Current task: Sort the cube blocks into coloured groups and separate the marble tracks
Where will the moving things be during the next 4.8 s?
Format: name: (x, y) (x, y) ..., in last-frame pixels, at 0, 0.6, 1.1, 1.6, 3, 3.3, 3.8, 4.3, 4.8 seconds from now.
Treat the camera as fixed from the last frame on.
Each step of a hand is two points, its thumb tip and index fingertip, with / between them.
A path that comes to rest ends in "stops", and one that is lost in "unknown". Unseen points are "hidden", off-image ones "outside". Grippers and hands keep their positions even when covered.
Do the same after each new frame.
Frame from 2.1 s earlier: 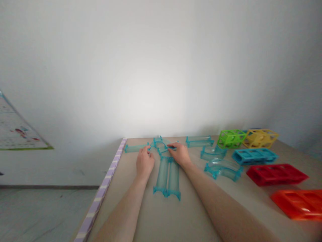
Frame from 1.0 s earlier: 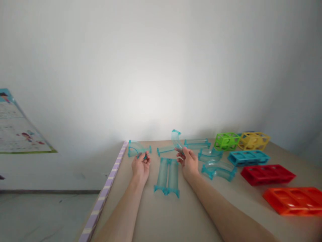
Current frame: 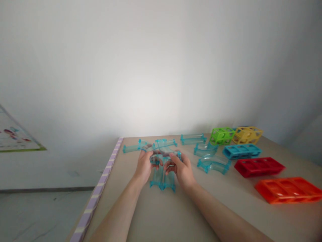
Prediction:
curved clear blue track half: (146, 148) (147, 148) (156, 146) (157, 147) (163, 163) (164, 158) stops
curved clear blue track half: (167, 151) (165, 147) (173, 144) (173, 147) (170, 160) (170, 155) stops
left hand: (154, 151)/(155, 147) (158, 151)/(158, 147) (156, 147)/(155, 151) (159, 150)/(158, 150) (168, 160)/(167, 162) (167, 157)/(162, 162) (169, 161)/(164, 164) (169, 160)/(163, 162) (168, 159)/(167, 160)
right hand: (170, 153)/(169, 156) (166, 156)/(164, 152) (175, 151)/(179, 145) (173, 152)/(175, 148) (172, 154)/(171, 148) (172, 153)/(171, 144) (170, 152)/(167, 154) (171, 152)/(167, 146) (169, 155)/(168, 147)

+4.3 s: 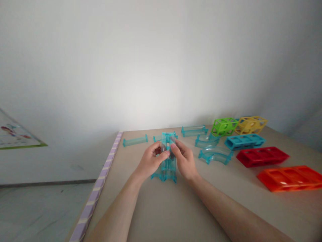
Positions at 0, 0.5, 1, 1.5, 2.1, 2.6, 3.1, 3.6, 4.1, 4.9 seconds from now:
curved clear blue track half: (166, 151) (164, 150) (164, 150) (164, 150) (212, 182) (229, 189) (227, 189) (232, 193) (237, 207) (236, 175)
curved clear blue track half: (172, 151) (170, 150) (169, 150) (169, 150) (216, 180) (232, 187) (228, 185) (235, 190) (240, 206) (237, 172)
left hand: (169, 152)/(163, 155) (169, 151)/(167, 153) (169, 152)/(168, 153) (170, 151)/(169, 151) (159, 143)/(161, 150) (160, 144)/(161, 150) (161, 145)/(162, 151) (161, 146)/(162, 152) (161, 146)/(162, 151) (154, 144)/(153, 148)
right hand: (171, 144)/(167, 138) (170, 147)/(168, 140) (171, 145)/(167, 140) (170, 146)/(166, 141) (211, 159)/(202, 166) (235, 183)/(232, 184) (246, 197)/(231, 184) (237, 192)/(234, 185) (238, 191)/(225, 187) (208, 176)/(194, 172)

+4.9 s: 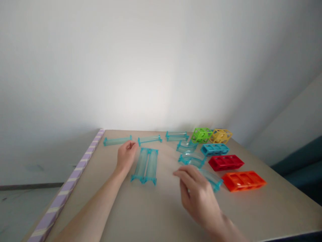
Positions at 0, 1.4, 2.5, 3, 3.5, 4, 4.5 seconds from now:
pair of straight clear blue tracks: (146, 165) (147, 177) (155, 155) (155, 145) (156, 136) (156, 137) (159, 136)
straight clear blue track half: (150, 141) (150, 141) (149, 140) (132, 127) (133, 128) (134, 128) (148, 134)
left hand: (138, 145)/(137, 149) (135, 145)/(136, 145) (141, 147)/(141, 145) (128, 136)/(127, 137) (129, 137)/(128, 139) (130, 137)/(128, 139) (142, 143)/(139, 148)
right hand: (185, 177)/(173, 173) (150, 164)/(149, 157) (151, 163)/(156, 153) (157, 155)/(152, 153) (160, 142)/(155, 143) (160, 147)/(156, 143) (147, 144)/(149, 132)

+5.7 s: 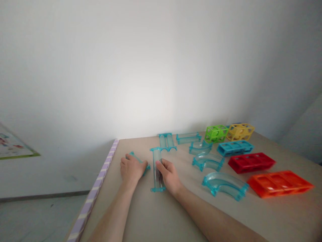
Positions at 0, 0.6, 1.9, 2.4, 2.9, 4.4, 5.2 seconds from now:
straight clear blue track half: (157, 169) (159, 167) (163, 165) (164, 165) (186, 184) stops
straight clear blue track half: (139, 162) (143, 166) (151, 165) (152, 166) (180, 185) stops
purple and white snake puzzle: (96, 188) (96, 188) (96, 188) (96, 188) (96, 188) (111, 153) (159, 161)
left hand: (144, 161)/(128, 156) (146, 165)/(141, 166) (154, 156)/(154, 159) (154, 157)/(155, 159) (167, 174)/(166, 168) (97, 183)/(95, 188) (149, 167)/(159, 174)
right hand: (155, 160)/(158, 172) (158, 159)/(159, 166) (163, 156)/(162, 154) (164, 156)/(163, 153) (153, 178)/(150, 164) (156, 168)/(162, 151) (168, 114)/(168, 120)

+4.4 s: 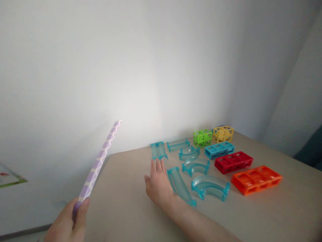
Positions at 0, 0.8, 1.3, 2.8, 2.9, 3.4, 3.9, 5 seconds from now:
purple and white snake puzzle: (98, 168) (142, 174) (148, 180) (142, 191) (142, 191) (141, 191) (135, 190) (141, 190)
left hand: (86, 201)/(84, 207) (137, 178)/(146, 184) (148, 178)/(156, 181) (145, 172)/(151, 182) (145, 172)/(152, 182) (144, 172)/(147, 191) (140, 168)/(147, 179) (133, 167)/(142, 171)
right hand: (147, 179)/(152, 160) (152, 126)/(153, 131) (149, 134)/(152, 136) (142, 139)/(147, 147) (143, 139)/(147, 147) (140, 145)/(144, 152) (128, 154)/(139, 159) (143, 144)/(149, 150)

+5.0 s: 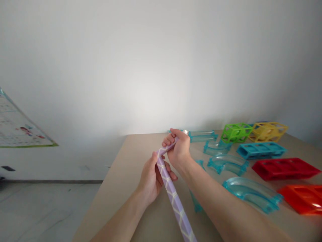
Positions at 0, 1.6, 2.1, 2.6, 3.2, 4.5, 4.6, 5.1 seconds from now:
purple and white snake puzzle: (167, 180) (160, 187) (147, 197) (158, 188) (165, 174) (159, 171) (160, 172) (151, 155)
left hand: (156, 152)/(164, 158) (163, 157)/(167, 171) (156, 144)/(161, 154) (137, 145)/(142, 153) (130, 145)/(138, 139) (139, 146)/(146, 147) (141, 148)/(147, 149) (151, 151)/(152, 155)
right hand: (171, 129)/(177, 137) (150, 142)/(160, 152) (135, 165)/(147, 166) (153, 141)/(150, 142) (141, 154)/(140, 163) (145, 164)/(148, 172) (145, 165)/(150, 173) (153, 170)/(158, 174)

